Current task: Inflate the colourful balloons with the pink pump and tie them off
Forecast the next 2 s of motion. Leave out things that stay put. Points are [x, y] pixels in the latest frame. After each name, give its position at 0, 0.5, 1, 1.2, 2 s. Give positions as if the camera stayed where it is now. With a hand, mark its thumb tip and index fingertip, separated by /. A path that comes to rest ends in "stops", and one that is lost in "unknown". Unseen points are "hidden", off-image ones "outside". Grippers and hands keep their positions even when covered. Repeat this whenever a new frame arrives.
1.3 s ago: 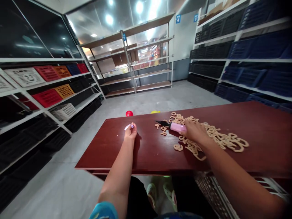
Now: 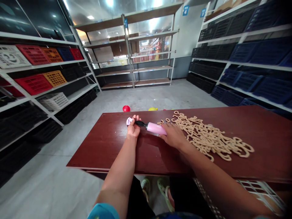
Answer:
pink balloon pump: [155, 128] [152, 128] [153, 125] [156, 122] [156, 122]
light purple balloon: [130, 122] [128, 121] [129, 119] [127, 105] [121, 98]
left hand: [134, 119]/[133, 117] [128, 118]/[131, 118] [129, 109]/[132, 117] [129, 95]/[130, 104] [132, 97]/[133, 106]

